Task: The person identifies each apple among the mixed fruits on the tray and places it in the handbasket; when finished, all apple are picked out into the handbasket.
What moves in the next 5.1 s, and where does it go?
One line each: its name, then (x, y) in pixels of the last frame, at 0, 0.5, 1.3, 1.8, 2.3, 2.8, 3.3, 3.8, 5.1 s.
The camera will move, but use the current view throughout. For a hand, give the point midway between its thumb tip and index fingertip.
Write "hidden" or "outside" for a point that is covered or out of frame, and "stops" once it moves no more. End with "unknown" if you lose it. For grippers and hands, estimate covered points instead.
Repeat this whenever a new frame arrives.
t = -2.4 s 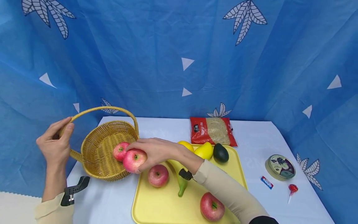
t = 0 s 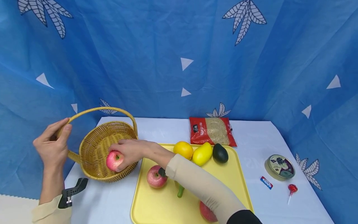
red apple: (115, 161) (117, 159) (121, 153) stops
right hand: (110, 164) (111, 162) (115, 155) (116, 153) (117, 151) (116, 151) (117, 151) (119, 151) (139, 161)

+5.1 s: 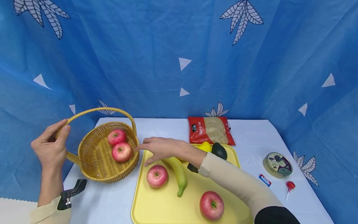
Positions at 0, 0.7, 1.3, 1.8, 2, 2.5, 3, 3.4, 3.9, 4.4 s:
right hand: (138, 161) (154, 166) (174, 169) (188, 177) (192, 185) (203, 202) (209, 212) stops

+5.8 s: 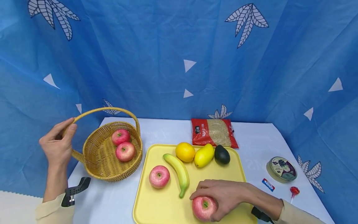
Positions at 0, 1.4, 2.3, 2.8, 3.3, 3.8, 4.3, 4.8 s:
red apple: (205, 208) (197, 200) (187, 199) (184, 197) (180, 192) (173, 188) (166, 185) (162, 180)
right hand: (200, 212) (192, 206) (182, 204) (179, 203) (174, 197) (167, 193) (161, 190) (156, 186)

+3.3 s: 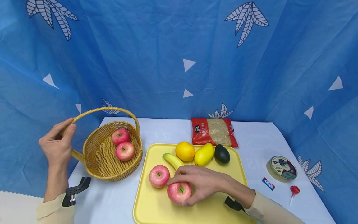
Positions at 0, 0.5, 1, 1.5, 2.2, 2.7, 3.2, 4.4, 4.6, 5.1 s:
red apple: (180, 192) (173, 187) (166, 185) (162, 180) (157, 175) (152, 171) (148, 168) (136, 165) (134, 164) (132, 161)
right hand: (174, 197) (167, 193) (160, 190) (156, 186) (149, 179) (145, 176) (141, 173) (128, 169) (127, 168) (125, 164)

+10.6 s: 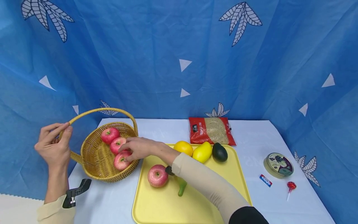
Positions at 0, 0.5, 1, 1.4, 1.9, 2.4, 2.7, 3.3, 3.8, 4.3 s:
right hand: (120, 158) (122, 158) (138, 163) (148, 171) (152, 180) stops

